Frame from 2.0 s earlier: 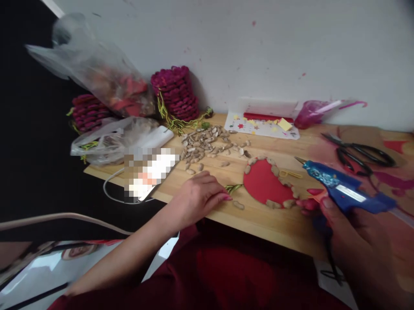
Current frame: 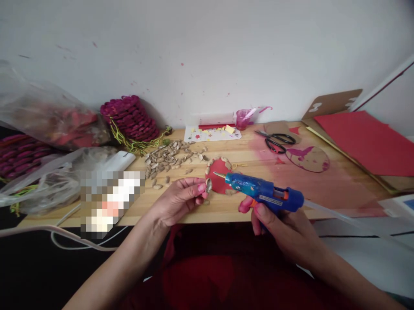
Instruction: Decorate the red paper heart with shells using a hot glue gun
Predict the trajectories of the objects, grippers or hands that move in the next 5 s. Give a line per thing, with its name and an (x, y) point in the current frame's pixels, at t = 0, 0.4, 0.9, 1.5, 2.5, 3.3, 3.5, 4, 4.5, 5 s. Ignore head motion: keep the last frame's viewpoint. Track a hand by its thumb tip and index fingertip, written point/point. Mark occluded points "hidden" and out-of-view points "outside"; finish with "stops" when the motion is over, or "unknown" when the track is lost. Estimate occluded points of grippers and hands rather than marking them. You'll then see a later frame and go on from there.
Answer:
blue hot glue gun: (265, 192) (265, 197) (264, 198) (263, 197) (261, 195) (260, 195) (266, 198) (261, 205) stops
right hand: (254, 203)/(254, 225) (258, 211)/(256, 227) (256, 212)/(257, 228) (255, 210)/(258, 231) (253, 207)/(262, 235) (252, 208)/(259, 231) (256, 210)/(258, 229) (253, 218)/(263, 241) (252, 215)/(260, 236) (253, 217)/(262, 237)

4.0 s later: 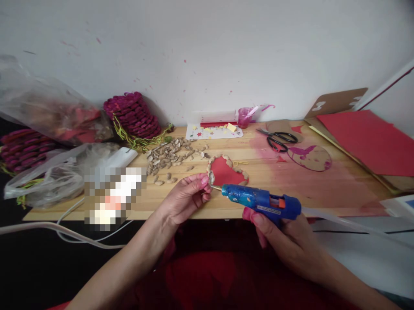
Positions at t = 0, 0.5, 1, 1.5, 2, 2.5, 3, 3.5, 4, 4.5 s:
blue hot glue gun: (262, 201) (260, 200) (262, 200) (262, 200) (261, 200) (260, 198) (267, 169) (260, 168) stops
pistachio shell: (212, 179) (211, 178) (212, 178) (212, 178) (211, 177) (211, 177) (222, 184) (223, 186) stops
left hand: (210, 179)/(207, 184) (210, 180)/(207, 185) (211, 179)/(207, 185) (211, 180)/(207, 184) (211, 180)/(208, 185) (210, 179)/(208, 183) (217, 183)/(220, 184) (222, 185)/(218, 189) stops
right hand: (254, 214)/(263, 236) (252, 211)/(260, 231) (253, 212)/(262, 232) (254, 212)/(263, 234) (253, 212)/(264, 238) (254, 210)/(265, 234) (257, 174)/(250, 181) (251, 173)/(245, 179) stops

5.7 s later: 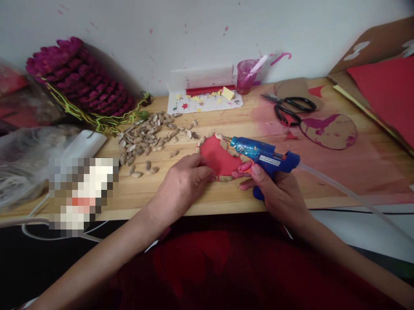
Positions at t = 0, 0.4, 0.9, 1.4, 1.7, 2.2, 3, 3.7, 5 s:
blue hot glue gun: (265, 155) (269, 157) (266, 155) (265, 152) (264, 149) (262, 150) (280, 142) (277, 137) (264, 126)
red paper heart: (218, 158) (218, 158) (218, 158) (218, 158) (218, 158) (218, 158) (218, 158) (218, 158) (218, 169)
pistachio shell: hidden hidden hidden hidden hidden (203, 178) (203, 178) (203, 178) (194, 174)
left hand: (211, 175)/(215, 177) (211, 173)/(215, 177) (211, 172)/(215, 177) (211, 173)/(215, 177) (207, 172)/(213, 172) (193, 190)/(194, 187) (139, 131)/(145, 133) (170, 132)/(172, 134) (200, 156)/(200, 156)
right hand: (249, 164)/(240, 168) (249, 164)/(242, 168) (248, 162)/(242, 167) (249, 160)/(243, 166) (248, 160)/(243, 166) (250, 159)/(242, 164) (263, 148)/(259, 160) (263, 143)/(256, 150) (255, 130)/(249, 139)

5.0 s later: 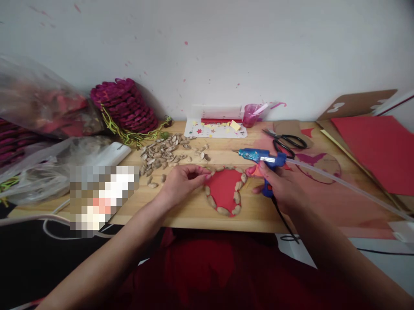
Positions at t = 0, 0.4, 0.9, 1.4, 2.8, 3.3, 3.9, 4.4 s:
blue hot glue gun: (264, 158) (274, 171) (270, 174) (269, 175) (268, 175) (272, 179) (264, 191) (265, 190)
pistachio shell: hidden hidden hidden hidden hidden (213, 166) (214, 175) (215, 175)
right hand: (257, 161)/(252, 166) (268, 175)/(261, 184) (264, 178)/(255, 187) (262, 180)/(254, 189) (262, 181)/(253, 190) (265, 186)/(253, 192) (256, 203)/(253, 218) (254, 202)/(254, 221)

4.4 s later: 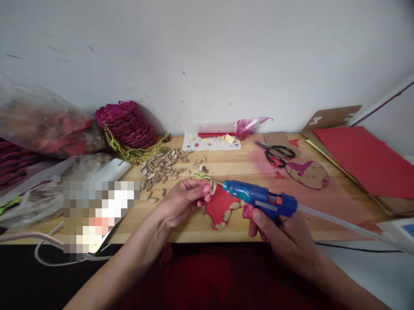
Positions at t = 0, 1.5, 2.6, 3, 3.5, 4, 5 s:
pistachio shell: (213, 187) (211, 186) (203, 194) (205, 190) (207, 185) (210, 180) (206, 181)
left hand: (213, 188)/(210, 192) (210, 189)/(209, 190) (204, 184)/(203, 185) (211, 187)/(208, 188) (217, 185)/(214, 188) (207, 180)/(205, 186) (206, 184)/(202, 185)
right hand: (251, 210)/(253, 229) (249, 205)/(252, 228) (249, 204)/(252, 223) (248, 203)/(249, 218) (248, 209)/(249, 223) (249, 211)/(251, 227) (251, 216)/(252, 235)

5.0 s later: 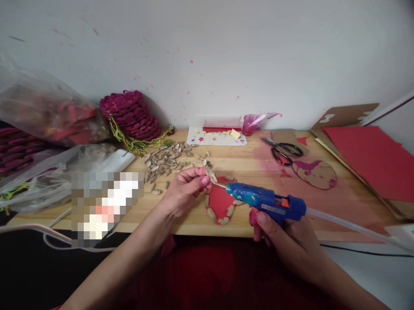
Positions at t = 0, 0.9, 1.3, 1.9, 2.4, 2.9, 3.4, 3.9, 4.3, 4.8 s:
blue hot glue gun: (267, 201) (268, 200) (267, 200) (262, 200) (270, 172) (265, 173) stops
pistachio shell: (212, 176) (212, 176) (212, 176) (212, 178) (212, 175) hidden hidden hidden (209, 187) hidden
left hand: (212, 178)/(208, 179) (212, 178)/(208, 179) (211, 178)/(208, 179) (211, 179)/(209, 180) (211, 182)/(213, 179) (215, 177)/(214, 178) (216, 175)/(215, 179) (216, 175)/(216, 179) (209, 169)/(210, 171) (220, 177)/(222, 178)
right hand: (257, 213)/(257, 232) (259, 214)/(263, 235) (258, 214)/(262, 232) (255, 212)/(260, 230) (261, 178)/(254, 185) (256, 179)/(249, 185) stops

